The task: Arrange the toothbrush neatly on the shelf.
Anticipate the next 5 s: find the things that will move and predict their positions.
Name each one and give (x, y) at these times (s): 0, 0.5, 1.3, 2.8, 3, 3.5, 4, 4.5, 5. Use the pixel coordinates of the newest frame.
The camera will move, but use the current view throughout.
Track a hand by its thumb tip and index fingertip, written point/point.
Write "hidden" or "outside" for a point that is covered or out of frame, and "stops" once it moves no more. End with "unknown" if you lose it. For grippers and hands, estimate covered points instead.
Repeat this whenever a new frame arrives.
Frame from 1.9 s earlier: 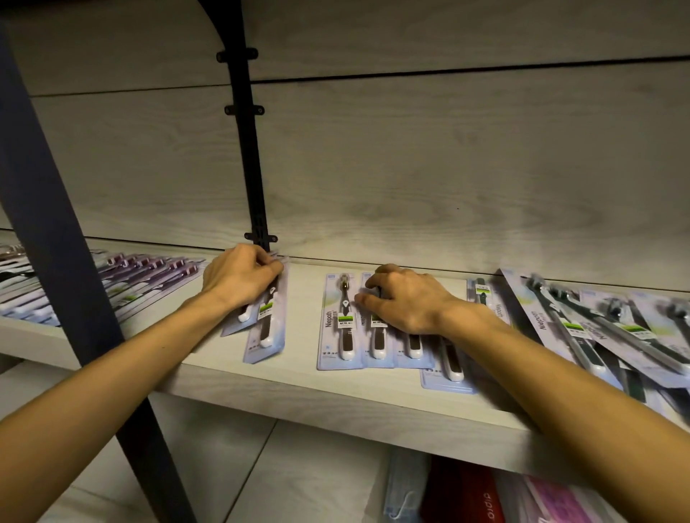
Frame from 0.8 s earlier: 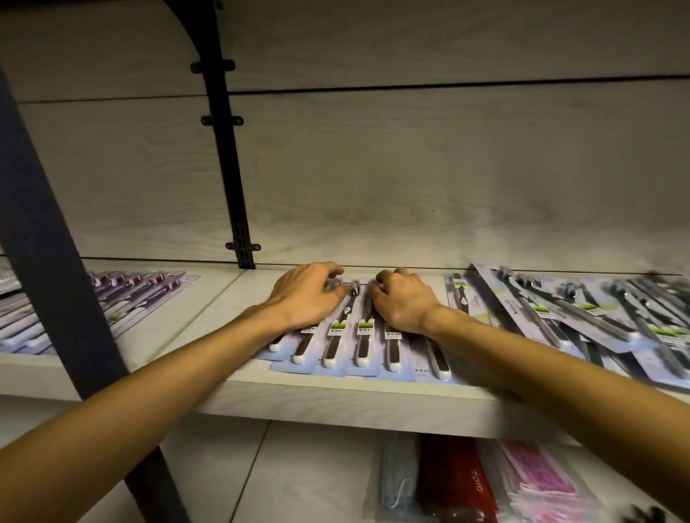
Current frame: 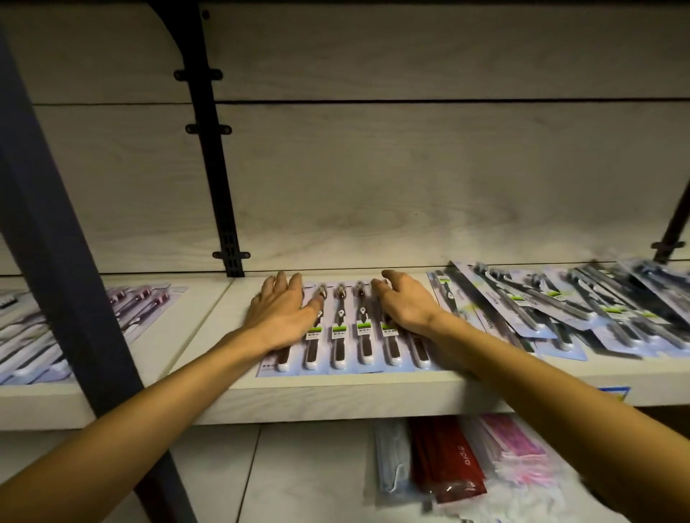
packaged brown toothbrush: (288, 335) (278, 322) (249, 331) stops
packaged brown toothbrush: (314, 332) (301, 323) (273, 331) stops
packaged brown toothbrush: (339, 331) (323, 322) (298, 331) stops
packaged brown toothbrush: (364, 328) (347, 323) hidden hidden hidden (318, 331) stops
packaged brown toothbrush: (389, 328) (368, 324) hidden hidden hidden hidden hidden hidden hidden
packaged brown toothbrush: (415, 334) (391, 325) (376, 333) stops
packaged green toothbrush: hidden hidden hidden (478, 305) (475, 310) (451, 323) (466, 322) (421, 322) (416, 325)
packaged green toothbrush: hidden hidden hidden (541, 324) (541, 324) (541, 324) (544, 322) (488, 316) (481, 317)
packaged green toothbrush: hidden hidden (508, 301) (511, 316) (515, 318) (526, 317) (532, 311) (507, 321) (483, 325)
left hand: (319, 293)/(299, 273) (324, 344)/(333, 309) (487, 295)/(477, 283) (463, 302)/(492, 293) (458, 296)/(492, 293) (469, 292)/(460, 274) (506, 290)/(497, 275) (456, 283)/(452, 278) (457, 280)/(452, 276)
right hand: (375, 280)/(382, 276) (355, 348)/(346, 324) (517, 284)/(507, 269) (497, 281)/(486, 265) (501, 278)/(489, 263) (515, 274)/(500, 268) (528, 272)/(517, 257) (490, 280)/(479, 264) (474, 271)/(465, 256)

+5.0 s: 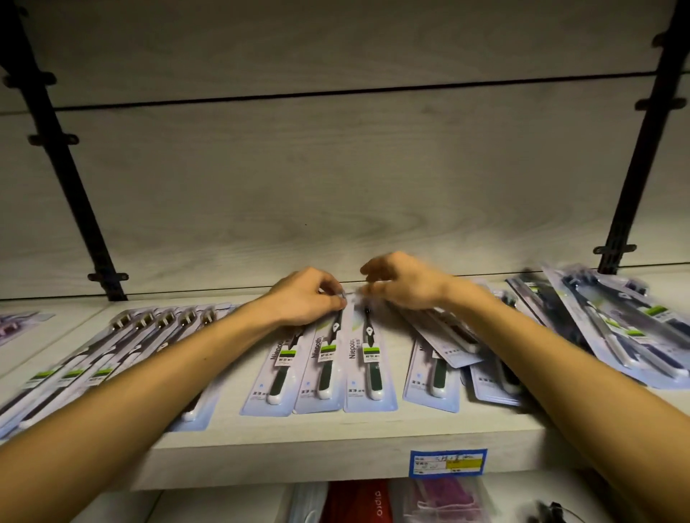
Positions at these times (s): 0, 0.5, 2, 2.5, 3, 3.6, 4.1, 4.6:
packaged green toothbrush: (286, 356) (287, 358) (266, 369) (266, 369) hidden hidden hidden hidden
packaged green toothbrush: (328, 352) (337, 347) (312, 355) (306, 359) (298, 362) (298, 362) (259, 363) (304, 380)
packaged green toothbrush: (370, 354) (371, 352) (341, 357) (336, 361) (328, 361) (328, 361) (296, 363) (330, 369)
packaged green toothbrush: (445, 324) (437, 323) (377, 355) (369, 355) (368, 354) (355, 356) (325, 363) (328, 365)
packaged green toothbrush: (438, 359) (438, 359) (419, 351) (416, 351) (410, 349) (397, 353) (354, 356) (365, 353)
packaged green toothbrush: (501, 361) (501, 361) (501, 361) (494, 347) (497, 353) (454, 340) (396, 353) (394, 351)
packaged green toothbrush: hidden hidden hidden (523, 339) (523, 341) (468, 343) (428, 345) (423, 347)
left hand: (345, 300)/(344, 295) (377, 306)/(372, 293) (387, 309)/(381, 290) (370, 305)/(368, 293) (418, 304)/(411, 293) (388, 308)/(385, 296) (359, 312)/(348, 309) (378, 309)/(364, 306)
right hand: (361, 290)/(362, 270) (404, 291)/(402, 284) (404, 305)/(395, 291) (450, 288)/(453, 274) (459, 293)/(452, 296) (420, 290)/(417, 291) (386, 296)/(388, 286) (391, 286)/(393, 274)

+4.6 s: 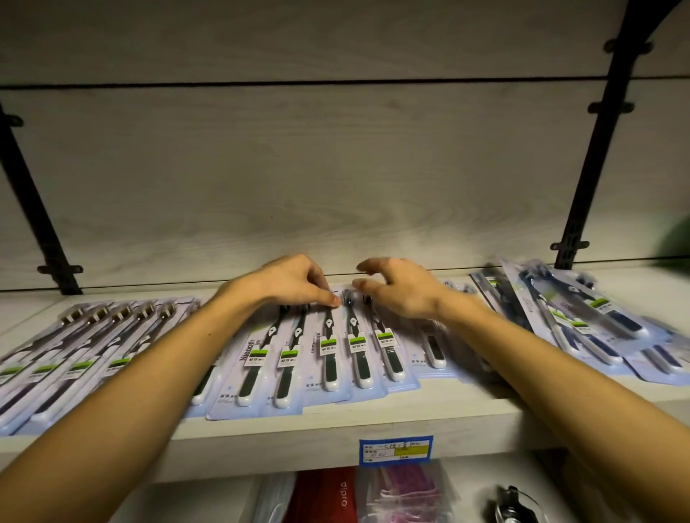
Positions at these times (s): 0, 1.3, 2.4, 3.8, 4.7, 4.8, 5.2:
packaged green toothbrush: (216, 361) (216, 361) hidden (244, 361) (261, 348) stops
packaged green toothbrush: (257, 357) (257, 357) (257, 357) (277, 356) (292, 346) stops
packaged green toothbrush: (288, 358) (310, 348) (310, 348) (308, 347) (321, 340) stops
packaged green toothbrush: (328, 346) (343, 351) (338, 350) (338, 350) (338, 350) (338, 350) (331, 354)
packaged green toothbrush: (357, 344) (370, 343) (367, 350) (365, 349) (379, 342) (379, 343) hidden
packaged green toothbrush: (429, 333) (445, 342) (425, 344) (428, 346) hidden hidden hidden
packaged green toothbrush: hidden (508, 340) (468, 341) (460, 347) (454, 350) stops
left hand: (342, 302)/(329, 299) (393, 297)/(383, 274) (407, 299)/(396, 283) (328, 325)/(315, 299) (225, 335)/(251, 313) (220, 341)/(254, 314) (211, 326)/(249, 293)
right hand: (355, 280)/(359, 267) (448, 291)/(443, 288) (425, 281)/(415, 280) (378, 300)/(384, 286) (368, 331)/(402, 326) (369, 329)/(402, 312) (309, 345)/(339, 317)

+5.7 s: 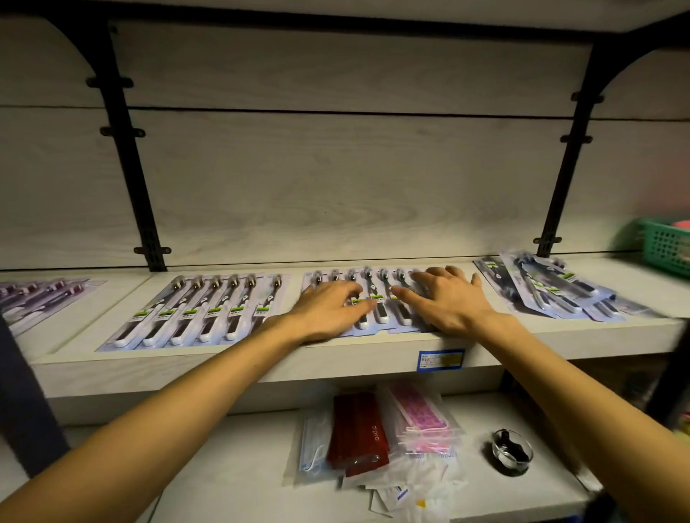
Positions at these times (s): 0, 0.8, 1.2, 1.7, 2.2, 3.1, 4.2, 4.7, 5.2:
packaged green toothbrush: hidden (423, 300) (416, 302) hidden hidden hidden (405, 305) stops
packaged green toothbrush: hidden hidden (434, 302) (417, 304) stops
packaged green toothbrush: hidden hidden (451, 301) (436, 304) stops
packaged blue toothbrush: hidden hidden hidden hidden hidden (469, 301) (473, 257) (450, 272) (495, 295)
packaged blue toothbrush: hidden hidden hidden hidden (518, 288) (495, 287) (514, 287) (511, 294) (509, 294)
packaged blue toothbrush: hidden hidden hidden hidden (539, 295) (525, 288) stops
left hand: (372, 298)/(363, 297) (408, 336)/(380, 294) (401, 347)/(379, 296) (442, 275)/(418, 272) (531, 270)/(506, 262) (476, 272)/(471, 261) (460, 254)/(482, 245) (449, 278)/(449, 257) (471, 294)/(507, 280)
right hand: (398, 286)/(411, 271) (410, 313)/(425, 289) (412, 307)/(427, 283) (474, 257)/(480, 241) (525, 267)/(531, 261) (489, 267)/(479, 251) (506, 254)/(501, 251) (499, 263)/(492, 259) (494, 262)/(486, 259)

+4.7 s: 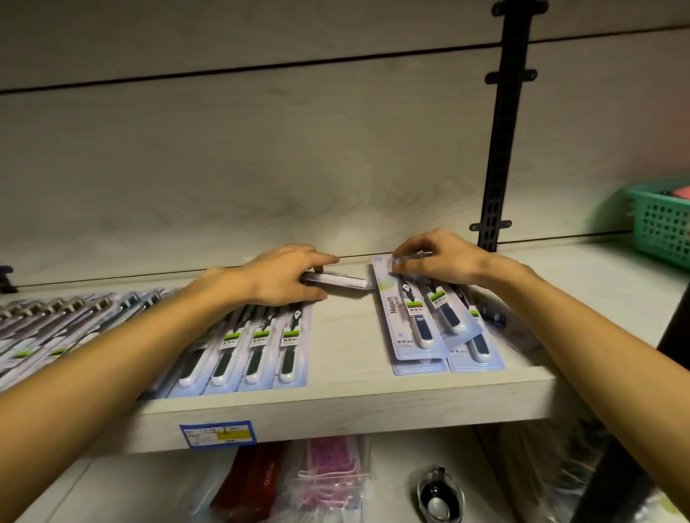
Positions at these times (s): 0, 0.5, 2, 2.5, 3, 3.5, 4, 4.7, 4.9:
packaged blue toothbrush: (332, 280) (360, 319) (382, 321) (358, 325) (358, 321) (351, 315) (346, 318) (334, 319) (334, 319)
packaged blue toothbrush: hidden hidden (404, 321) (383, 318) (384, 314) (391, 310) (383, 312) (379, 313) (372, 318)
packaged blue toothbrush: (413, 308) (409, 308) (439, 304) (426, 306) (413, 310) (427, 311) (419, 313) (417, 317) (415, 319)
packaged blue toothbrush: (439, 299) (439, 299) (465, 297) (455, 297) (445, 300) (453, 302) (440, 303) (445, 316) (448, 326)
packaged blue toothbrush: (471, 326) (471, 326) (471, 326) (471, 326) (471, 326) (471, 326) (471, 326) (493, 311) (486, 310)
left hand: (325, 291)/(336, 259) (322, 320)/(378, 297) (391, 274)/(374, 269) (376, 276)/(368, 274) (396, 269)/(387, 266) (411, 268)/(400, 265) (405, 266)/(393, 255) (423, 266)/(415, 261) (425, 275)/(419, 259)
right hand: (395, 266)/(393, 260) (385, 265)/(384, 261) (402, 261)/(406, 259) (401, 263)/(401, 262) (412, 261)/(415, 254) (423, 262)/(421, 254) (414, 259)/(414, 247) (442, 269)/(451, 257) (433, 269)/(439, 260)

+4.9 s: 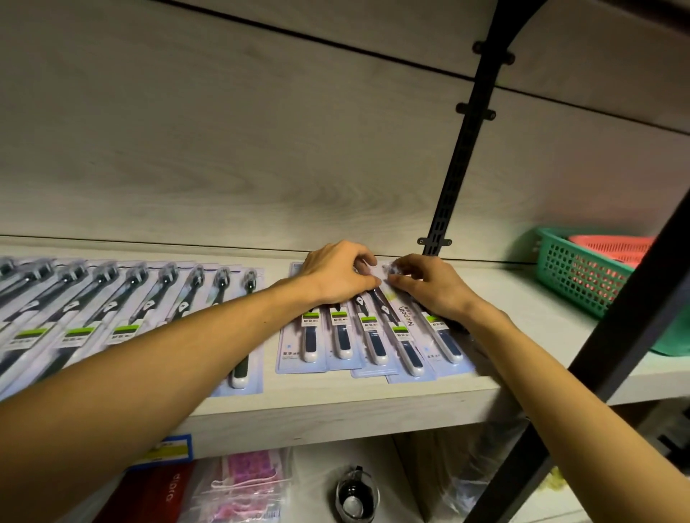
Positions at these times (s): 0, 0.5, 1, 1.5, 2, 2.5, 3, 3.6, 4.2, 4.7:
packaged blue toothbrush: (401, 333) (396, 329) (396, 329) (396, 329) (396, 329) (396, 329) (396, 329) (396, 329) (386, 331) (385, 330)
packaged blue toothbrush: hidden hidden (457, 316) (418, 294) (402, 269) (395, 288) (423, 288) (452, 310) (462, 322) (453, 325)
left hand: (381, 280)/(374, 264) (379, 278)/(371, 264) (390, 290)/(398, 265) (389, 289)/(391, 273) (381, 228)/(374, 216) (383, 269)/(376, 275) (398, 266)/(405, 275) (411, 262)/(417, 264) (420, 283)/(404, 282) (425, 281)/(405, 276)
right hand: (387, 276)/(391, 267) (390, 263)/(387, 280) (426, 296)/(419, 295) (447, 307)/(460, 317) (434, 274)/(438, 281) (421, 270)/(445, 284) (435, 264)/(435, 254) (441, 265)/(437, 268) (444, 277)/(436, 275) (422, 273)/(422, 267)

